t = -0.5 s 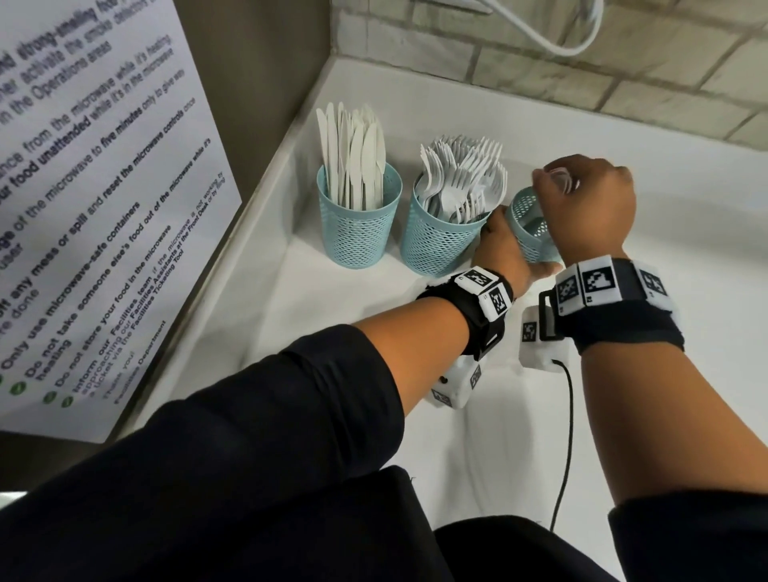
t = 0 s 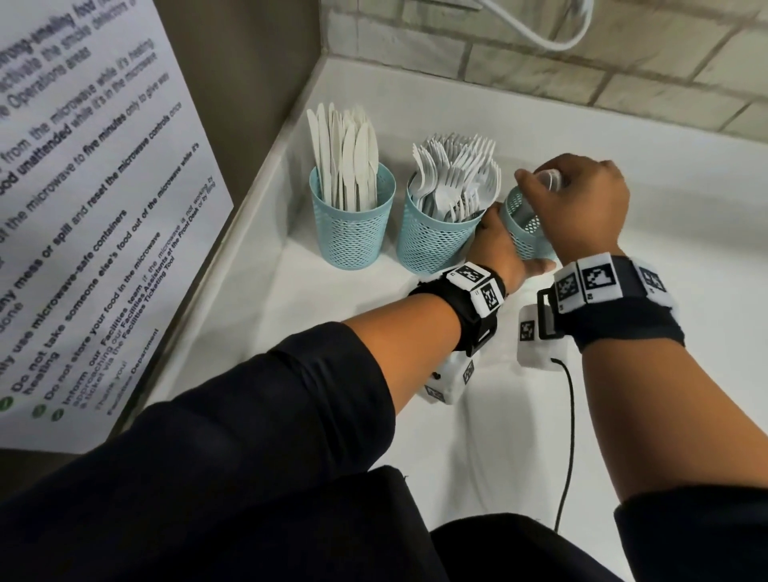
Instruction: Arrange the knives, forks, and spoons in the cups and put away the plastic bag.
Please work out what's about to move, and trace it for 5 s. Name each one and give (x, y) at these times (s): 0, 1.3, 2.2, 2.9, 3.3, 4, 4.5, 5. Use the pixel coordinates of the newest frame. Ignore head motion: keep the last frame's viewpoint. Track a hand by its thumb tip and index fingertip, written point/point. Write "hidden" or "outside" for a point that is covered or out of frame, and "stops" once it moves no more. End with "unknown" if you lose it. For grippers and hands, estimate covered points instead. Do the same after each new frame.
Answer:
bunch of white plastic spoons: (546, 184) (559, 205) stops
teal mesh spoon cup: (524, 230) (524, 254) stops
clear plastic bag: hidden (427, 341) (395, 304) (404, 303) (416, 303) (415, 317) (426, 306) (422, 298)
left hand: (551, 264)/(495, 214) (439, 315)/(400, 271) (389, 280)/(403, 248) (421, 267)/(431, 278) (395, 293)/(406, 283) (426, 250)/(410, 255) (434, 269)/(432, 252) (419, 259)/(412, 262)
right hand: (523, 162)/(535, 173) (422, 304)/(444, 289) (440, 245)/(442, 272) (423, 255)/(410, 273) (432, 230)/(455, 232) (406, 300)/(391, 283) (436, 235)/(406, 272) (432, 244)/(417, 258)

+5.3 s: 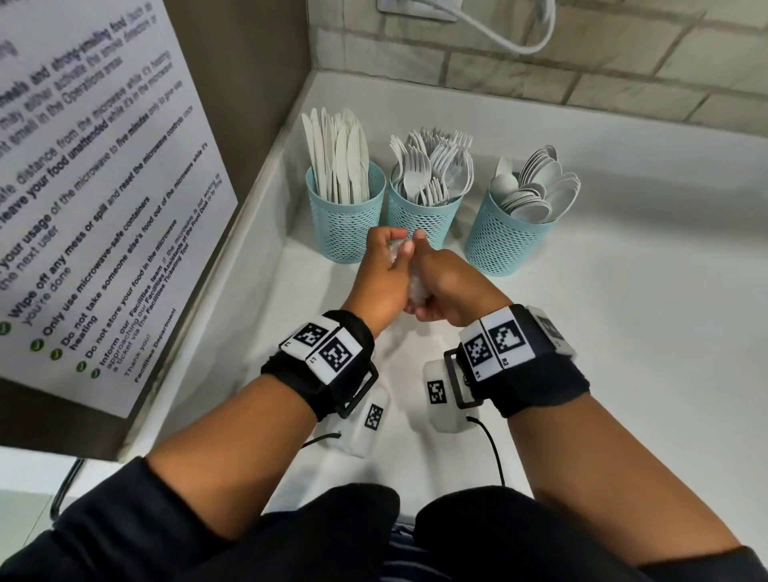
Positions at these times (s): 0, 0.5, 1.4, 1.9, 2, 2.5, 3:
clear plastic bag: (415, 280) (414, 278) (396, 275) (399, 243) (407, 228) (412, 265) (418, 301)
left hand: (407, 237)/(405, 233) (403, 231)/(405, 237) (382, 264)/(388, 253) (406, 243)/(419, 253) (410, 227)/(427, 251) (398, 230)/(420, 248) (390, 250)/(395, 231)
right hand: (417, 231)/(397, 281) (409, 231)/(406, 249) (397, 209)/(472, 185) (419, 228)/(420, 236) (410, 233)/(396, 256) (408, 226)/(400, 254) (389, 242)/(367, 257)

